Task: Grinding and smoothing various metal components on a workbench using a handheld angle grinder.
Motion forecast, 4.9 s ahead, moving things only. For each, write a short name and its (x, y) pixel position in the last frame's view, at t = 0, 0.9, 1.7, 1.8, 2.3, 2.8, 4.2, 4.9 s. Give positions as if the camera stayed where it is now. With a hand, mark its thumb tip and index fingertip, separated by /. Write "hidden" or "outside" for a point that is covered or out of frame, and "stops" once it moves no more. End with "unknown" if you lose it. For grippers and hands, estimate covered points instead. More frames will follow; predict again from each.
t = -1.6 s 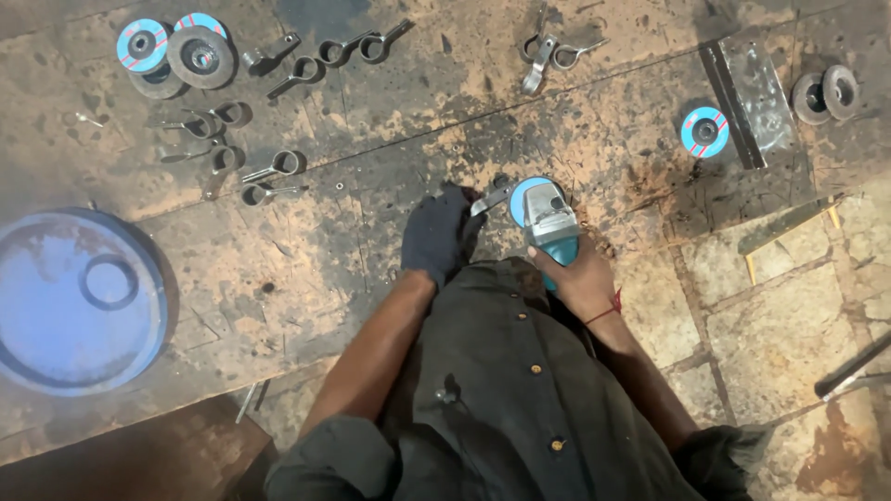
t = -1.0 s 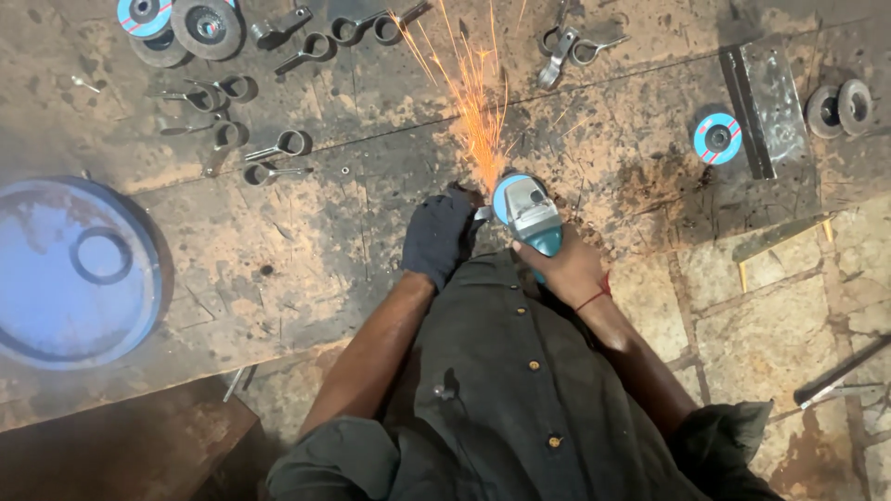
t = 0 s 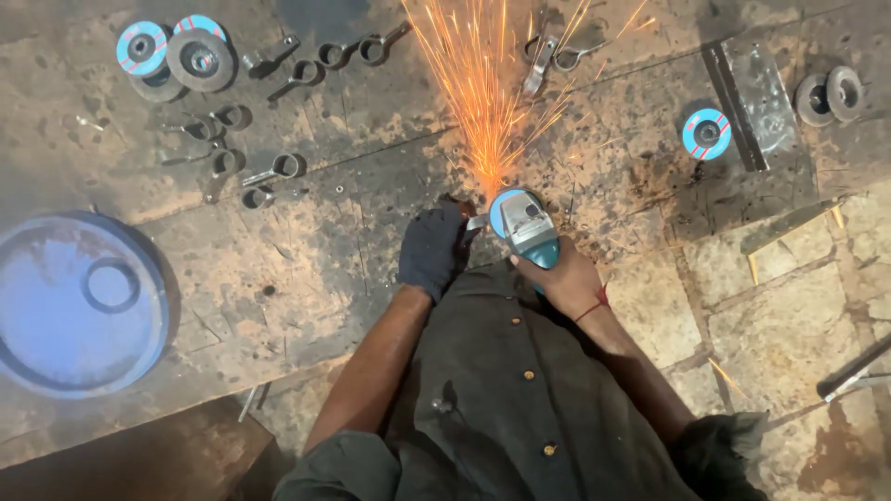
teal angle grinder with blue disc: (528, 231) (582, 246) (592, 243) (592, 242) (576, 240) (543, 228) (528, 235) (528, 234)
metal ring clamp with flat tail: (473, 223) (525, 66) (565, 92) stops
metal ring clamp with flat tail: (383, 45) (383, 45) (372, 55) (374, 65) (472, 205) (471, 221) stops
left hand: (478, 227)/(471, 214) (508, 92)/(486, 110) (380, 84)/(372, 82) (380, 89)/(374, 91) (469, 223)/(463, 213) (478, 232)/(472, 219) stops
right hand: (517, 263)/(554, 252) (562, 268)/(584, 270) (574, 264)/(592, 256) (572, 261)/(591, 251) (557, 264)/(581, 256) (529, 258)/(563, 245) (516, 265)/(548, 243) (515, 266)/(549, 244)

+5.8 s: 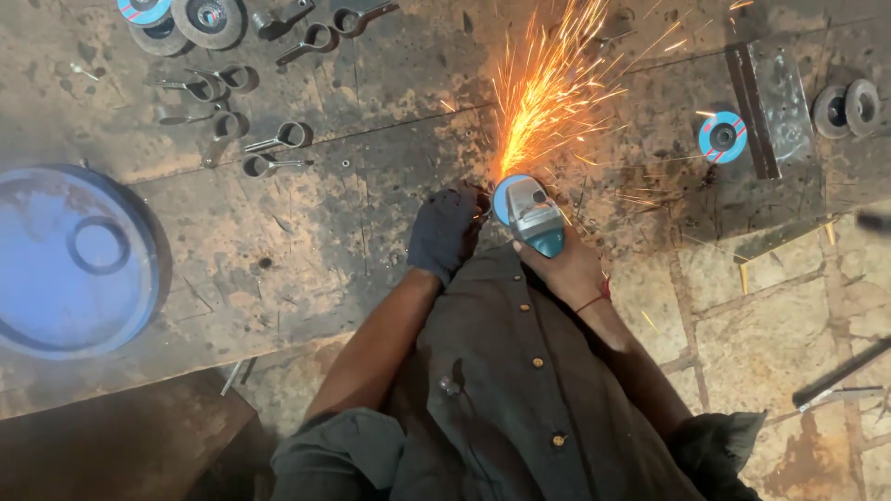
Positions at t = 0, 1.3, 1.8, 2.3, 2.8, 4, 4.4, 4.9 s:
teal angle grinder with blue disc: (533, 218) (507, 200) (490, 202) stops
metal ring clamp with flat tail: (483, 202) (448, 195) (436, 196) stops
left hand: (481, 217)/(476, 197) (443, 206)/(429, 188) (440, 212)/(431, 194) stops
right hand: (519, 249)/(552, 234) (496, 233)/(533, 191) (482, 236)/(510, 203) (483, 235)/(515, 212) (483, 236)/(517, 214) (478, 233)/(516, 199) (476, 237)/(513, 194) (476, 234)/(511, 189)

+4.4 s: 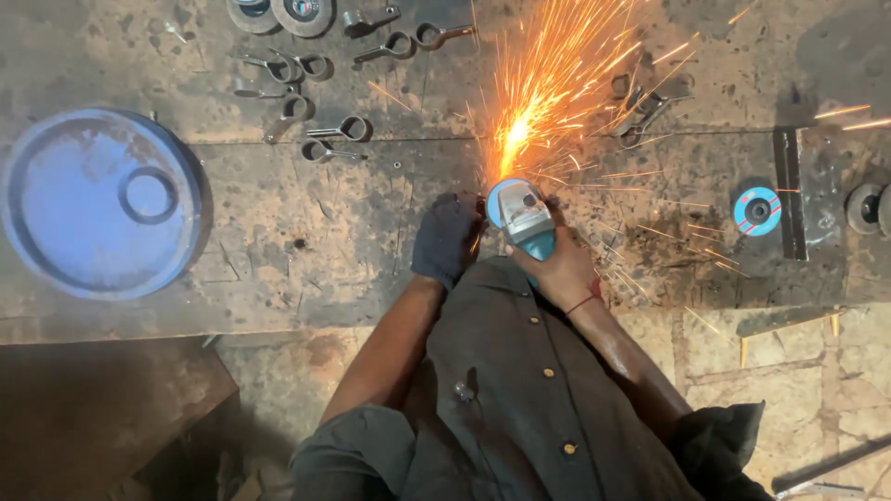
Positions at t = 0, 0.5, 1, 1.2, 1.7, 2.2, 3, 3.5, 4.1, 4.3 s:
teal angle grinder with blue disc: (526, 221) (526, 220) (534, 211) (540, 208) (532, 207) (532, 211) (562, 228) (558, 229) (546, 226) (545, 228)
metal ring clamp with flat tail: (480, 206) (482, 206) (488, 205) (488, 205) (486, 207) (486, 208) (498, 216) stops
right hand: (511, 253)/(552, 219) (511, 250)/(552, 214) (521, 244)/(558, 216) (523, 240)/(562, 213) (517, 241)/(558, 220) (518, 243)/(554, 214) (542, 254)/(576, 240) (537, 256)/(574, 235) (528, 255)/(574, 219) (528, 258)/(574, 222)

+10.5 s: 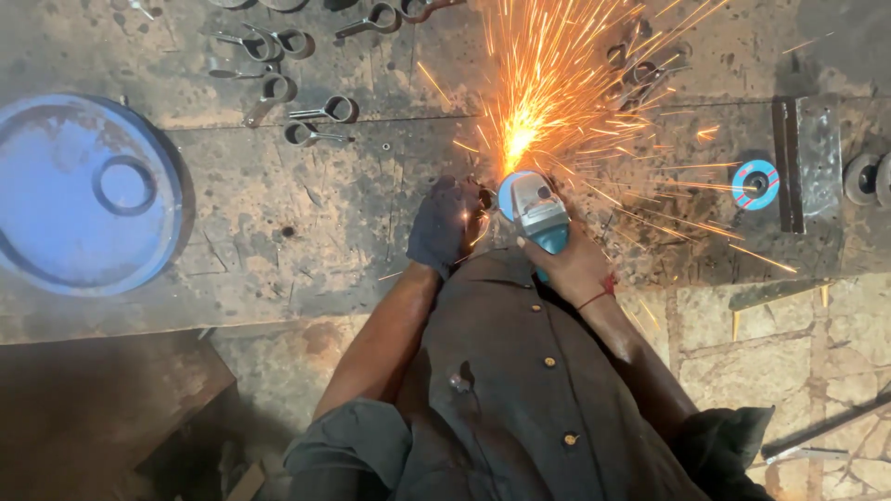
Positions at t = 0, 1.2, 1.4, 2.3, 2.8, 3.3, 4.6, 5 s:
teal angle grinder with blue disc: (539, 214) (532, 214) (532, 214) (544, 206) (560, 211) (564, 209) (547, 201) (542, 199)
metal ring clamp with flat tail: (486, 198) (484, 197) (484, 197) (490, 198) (494, 196) (486, 179) (481, 201) (483, 203)
left hand: (484, 211)/(481, 205) (486, 211)/(479, 201) (486, 209)/(476, 194) (481, 212)/(479, 192) (484, 209)/(478, 193) (470, 172)/(461, 171) (476, 196)/(471, 174) (475, 200)/(468, 183)
right hand: (523, 245)/(559, 232) (519, 246)/(555, 228) (519, 247)/(556, 228) (524, 239)/(571, 201) (538, 237)/(574, 221) (544, 237)/(579, 235) (528, 230)/(564, 220) (522, 230)/(559, 207)

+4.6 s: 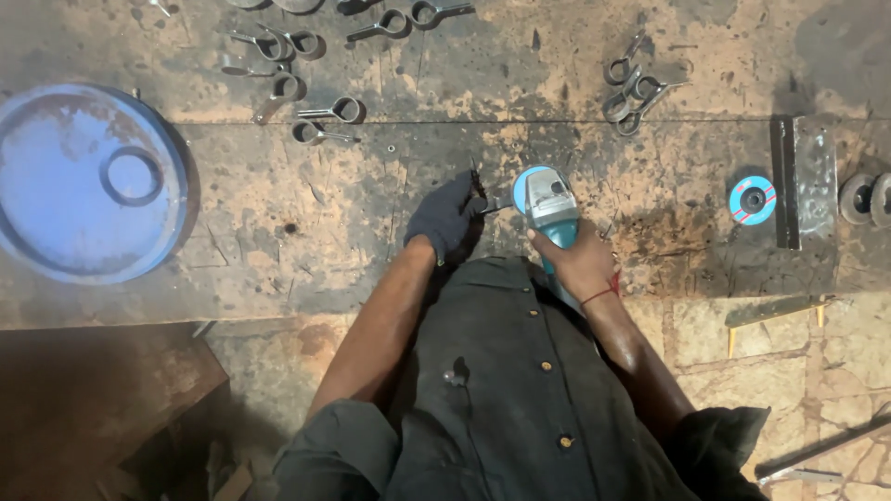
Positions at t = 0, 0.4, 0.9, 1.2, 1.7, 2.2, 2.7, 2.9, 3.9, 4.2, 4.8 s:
teal angle grinder with blue disc: (551, 209) (547, 206) (535, 210) (538, 203) (532, 211) (537, 216) (536, 212) (547, 212) (553, 220) (544, 219) (535, 209)
left hand: (481, 201)/(477, 179) (480, 205)/(474, 188) (484, 201)/(470, 186) (485, 204)/(471, 188) (482, 204)/(473, 190) (482, 203)/(471, 186) (483, 204)/(473, 181) (480, 196)/(471, 184) (479, 203)/(473, 197) stops
right hand: (532, 236)/(568, 228) (526, 236)/(563, 215) (524, 240)/(562, 213) (521, 235)/(565, 203) (521, 241)/(565, 208) (522, 242)/(567, 205) (521, 239)/(559, 217) (528, 239)/(568, 213) (533, 249)/(566, 244) (527, 248)/(572, 211) (518, 241)/(562, 207)

